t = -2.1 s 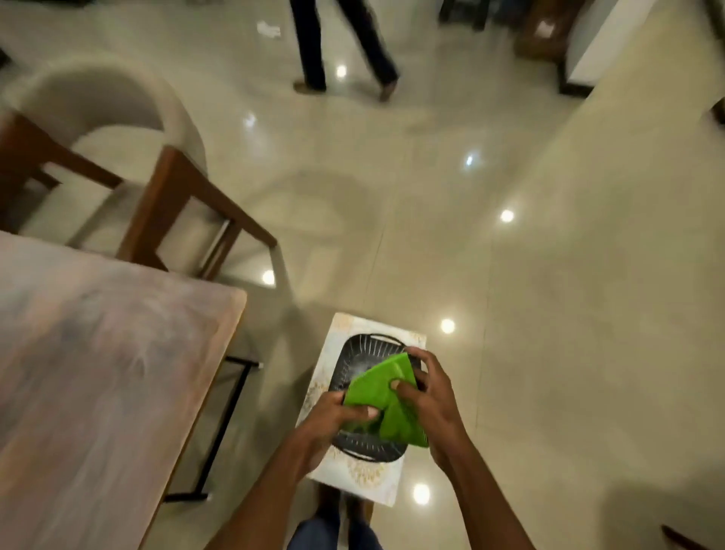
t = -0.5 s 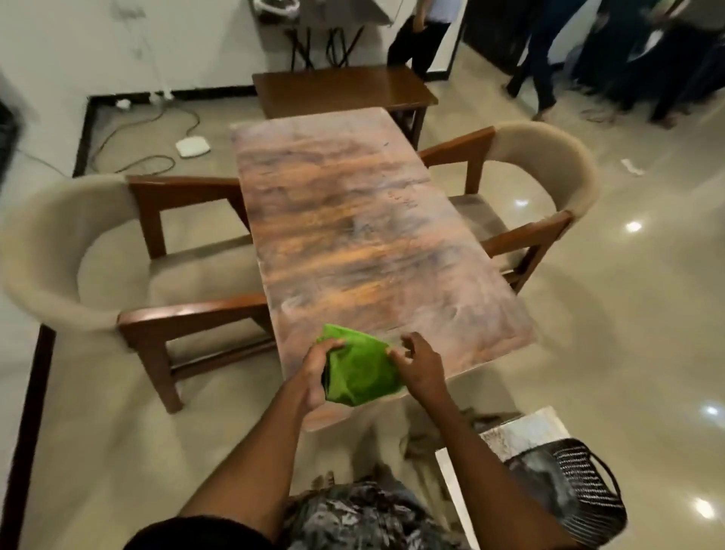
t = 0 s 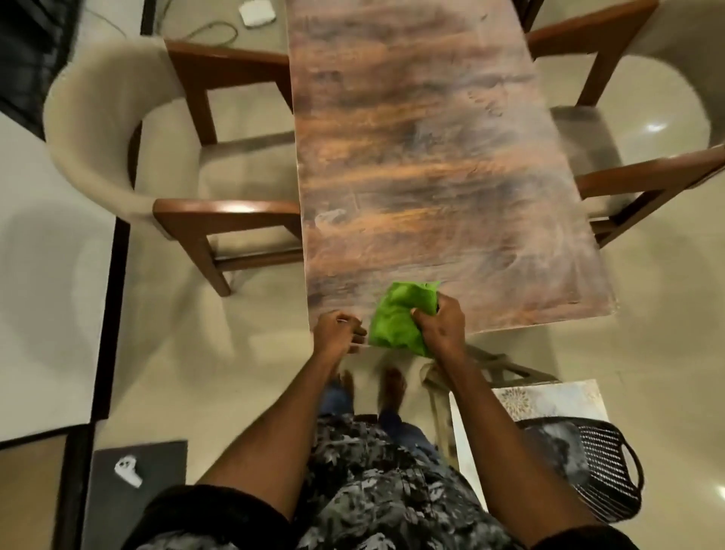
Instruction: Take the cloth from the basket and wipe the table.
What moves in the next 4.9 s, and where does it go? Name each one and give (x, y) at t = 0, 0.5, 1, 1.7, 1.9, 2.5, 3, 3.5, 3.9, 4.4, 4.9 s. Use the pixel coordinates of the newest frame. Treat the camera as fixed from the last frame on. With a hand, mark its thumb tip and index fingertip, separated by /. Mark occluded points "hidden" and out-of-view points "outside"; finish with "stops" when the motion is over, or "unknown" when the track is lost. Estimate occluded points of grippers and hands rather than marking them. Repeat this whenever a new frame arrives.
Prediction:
green microfiber cloth: (402, 319) (348, 291) (343, 289) (327, 232) (338, 304) (349, 315) (376, 230) (395, 288) (396, 247) (402, 310) (413, 240)
left hand: (357, 328)/(360, 329) (314, 319)/(311, 300) (307, 316)/(300, 306) (300, 314)/(287, 295) (299, 307)/(288, 288) (302, 282)/(290, 265) (349, 265)/(343, 241) (344, 265)/(340, 244) (352, 261)/(343, 240) (347, 262)/(343, 242) (358, 262)/(343, 240)
right hand: (413, 314)/(408, 307) (334, 336)/(333, 308) (325, 283)/(344, 260) (309, 231)/(314, 209) (320, 311)/(324, 283) (324, 329)/(329, 299) (365, 230)/(368, 209) (381, 293)/(385, 266) (386, 249)/(390, 225) (393, 320)/(401, 292) (402, 238)/(409, 216)

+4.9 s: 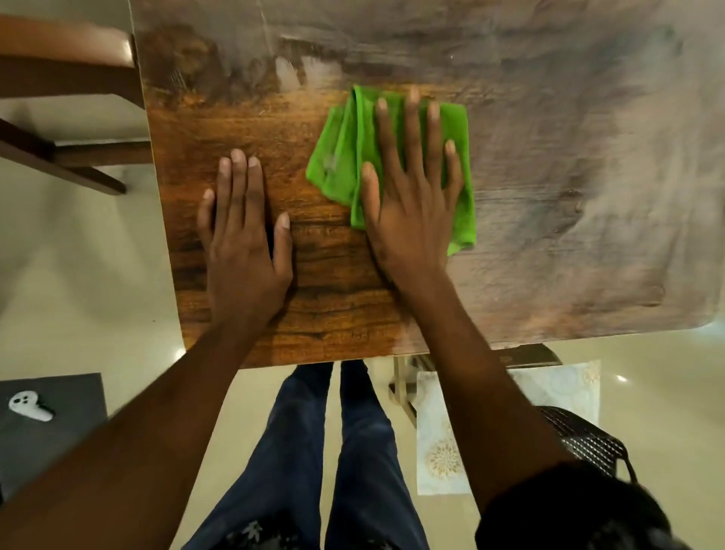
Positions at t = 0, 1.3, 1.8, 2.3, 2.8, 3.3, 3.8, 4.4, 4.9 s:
green microfiber cloth: (397, 168) (449, 271) (469, 225) (505, 166) (517, 279) (544, 117) (513, 300) (573, 210) (597, 136)
left hand: (276, 210)/(241, 157) (280, 212)/(248, 157) (281, 213)/(249, 156) (426, 210)/(415, 160) (431, 214)/(420, 157) (431, 215)/(420, 157) (431, 214)/(421, 155) (437, 215)/(426, 158) (439, 218)/(428, 159)
right hand: (374, 164)/(395, 109) (432, 267)/(456, 217) (449, 229)/(473, 175) (491, 149)/(524, 94) (505, 281)/(526, 232) (543, 106)/(570, 48) (508, 305)/(527, 255) (563, 207)/(603, 158) (598, 120)/(638, 67)

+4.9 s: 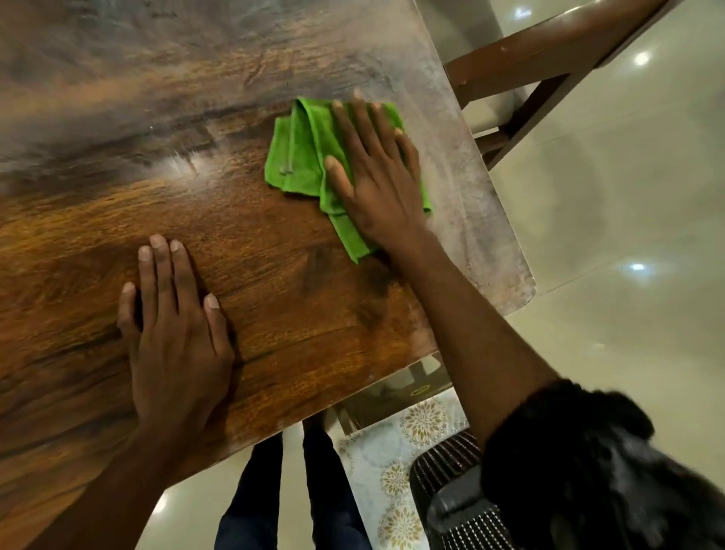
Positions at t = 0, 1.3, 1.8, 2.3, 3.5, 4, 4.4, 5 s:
green microfiber cloth: (346, 170) (423, 274) hidden hidden (459, 279) stops
left hand: (203, 298)/(167, 245) (323, 259)/(293, 209) unknown
right hand: (333, 158)/(346, 107) (422, 272)/(426, 223) unknown

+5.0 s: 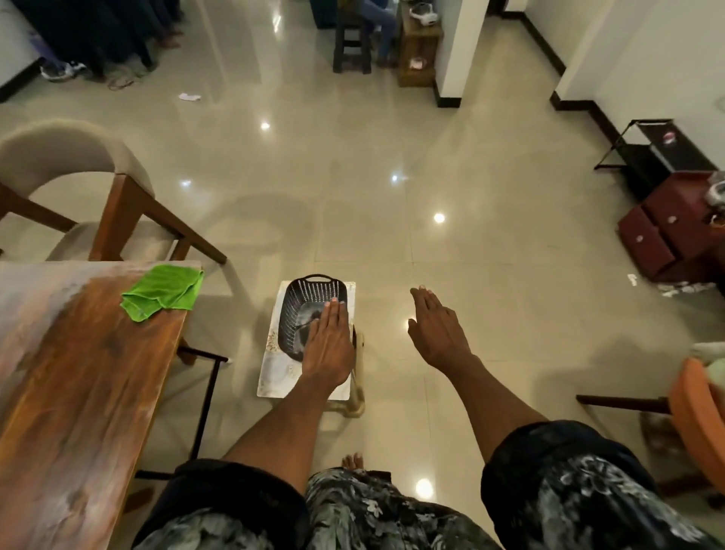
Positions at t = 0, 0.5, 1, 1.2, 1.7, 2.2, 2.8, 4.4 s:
left hand: (345, 333)/(336, 298) (368, 283)/(363, 249) (389, 226)/(374, 203) (384, 207)/(365, 189) (347, 147)/(328, 135) (313, 109)/(289, 106) (241, 131)/(214, 136) (180, 235)/(183, 262)
right hand: (415, 319)/(417, 290) (425, 268)/(425, 246) (432, 205)/(428, 187) (419, 194)/(415, 178) (373, 132)/(370, 121) (327, 80)/(321, 88) (254, 102)/(243, 111) (156, 209)/(141, 241)

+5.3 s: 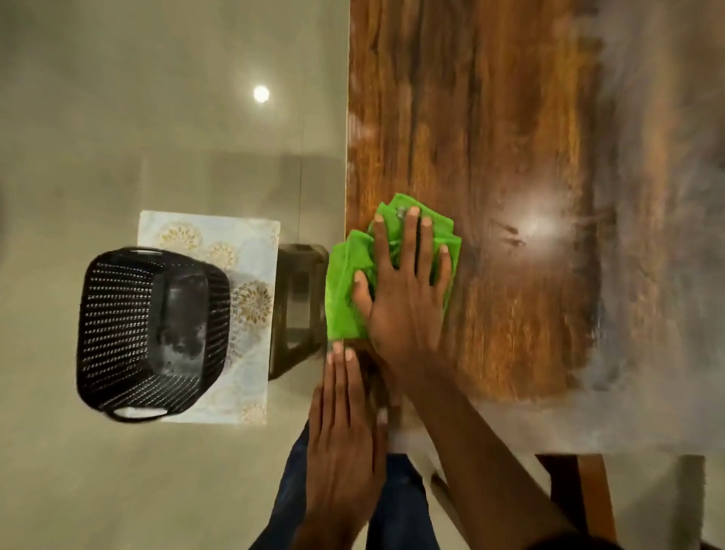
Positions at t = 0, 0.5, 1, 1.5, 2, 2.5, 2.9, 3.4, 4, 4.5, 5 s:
green microfiber cloth: hidden hidden hidden (489, 389) (488, 401) (545, 320) (556, 385) (568, 369) (541, 387) (608, 352) (611, 385)

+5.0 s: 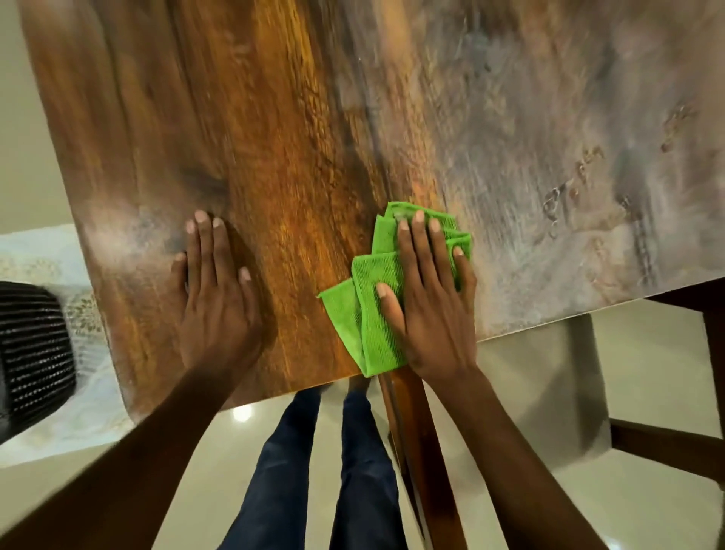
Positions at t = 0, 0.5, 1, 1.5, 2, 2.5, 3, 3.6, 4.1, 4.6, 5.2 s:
green microfiber cloth: (401, 288) (416, 306) (375, 143) (440, 269) (404, 130) (455, 216) (474, 248) (487, 236) (497, 175) (523, 246) (553, 232)
left hand: (241, 268)/(209, 219) (321, 257)/(311, 207) (334, 254)/(313, 209) (338, 257)/(314, 207) (339, 256)/(317, 207) (340, 259)/(317, 206) (342, 258)/(319, 206) (350, 256)/(326, 204) (441, 216)/(423, 168) stops
right hand: (387, 280)/(414, 227) (406, 298)/(431, 245) (356, 129)/(372, 73) (427, 260)/(447, 205) (405, 118)/(422, 66) (446, 202)/(471, 146) (471, 242)/(495, 191) (486, 227)/(510, 177) (492, 163)/(509, 114) (520, 235)/(541, 182) (560, 227)/(574, 178)

